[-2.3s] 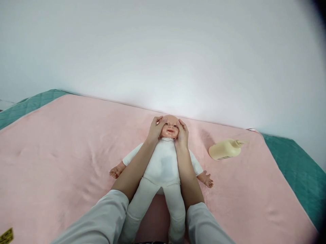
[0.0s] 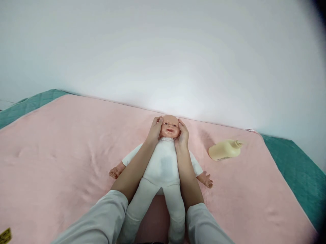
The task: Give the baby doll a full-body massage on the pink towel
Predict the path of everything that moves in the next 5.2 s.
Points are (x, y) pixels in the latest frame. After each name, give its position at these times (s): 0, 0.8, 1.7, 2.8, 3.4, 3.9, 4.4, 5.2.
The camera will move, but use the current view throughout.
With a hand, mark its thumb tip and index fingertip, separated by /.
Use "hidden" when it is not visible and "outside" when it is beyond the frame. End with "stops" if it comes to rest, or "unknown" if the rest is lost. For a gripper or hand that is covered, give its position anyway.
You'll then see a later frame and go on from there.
left hand: (163, 119)/(163, 118) (167, 121)/(162, 118) (162, 119)/(163, 118) (170, 137)/(162, 119) (169, 134)/(163, 119) (166, 132)/(161, 120) (170, 136)/(162, 120) (167, 133)/(162, 119)
right hand: (178, 124)/(179, 120) (175, 122)/(178, 120) (177, 124)/(178, 120) (170, 138)/(180, 124) (170, 136)/(180, 123) (177, 135)/(182, 124) (172, 136)/(181, 123) (176, 135)/(184, 123)

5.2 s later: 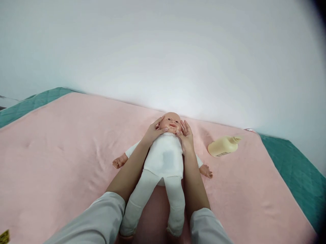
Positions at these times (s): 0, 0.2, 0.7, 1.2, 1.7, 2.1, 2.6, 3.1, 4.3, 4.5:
left hand: (168, 128)/(164, 116) (166, 125)/(163, 117) (170, 128)/(163, 115) (171, 130)/(163, 116) (168, 127)/(164, 116) (165, 123)/(163, 116) (166, 123)/(163, 116) (171, 131)/(163, 116) (166, 122)/(163, 116) (169, 127)/(163, 115)

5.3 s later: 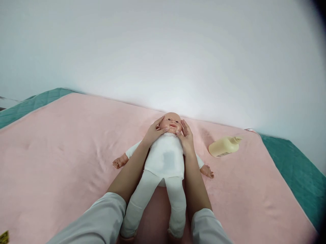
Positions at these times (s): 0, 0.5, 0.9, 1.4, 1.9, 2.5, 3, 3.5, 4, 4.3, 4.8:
left hand: (169, 128)/(164, 117) (164, 122)/(164, 117) (169, 126)/(164, 117) (172, 132)/(163, 118) (169, 128)/(163, 117) (166, 124)/(163, 117) (172, 131)/(163, 117) (170, 129)/(163, 117) stops

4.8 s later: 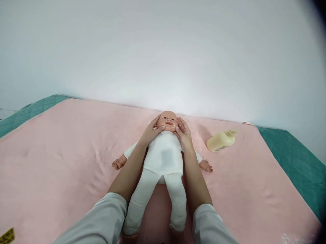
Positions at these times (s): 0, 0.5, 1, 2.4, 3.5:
left hand: (165, 125)/(160, 115) (158, 119)/(160, 116) (155, 120)/(156, 116) (233, 123)/(231, 130) (227, 127)/(225, 135)
right hand: (176, 127)/(179, 118) (176, 127)/(179, 118) (179, 127)/(184, 118) (231, 124)/(227, 118) (229, 124)/(226, 119)

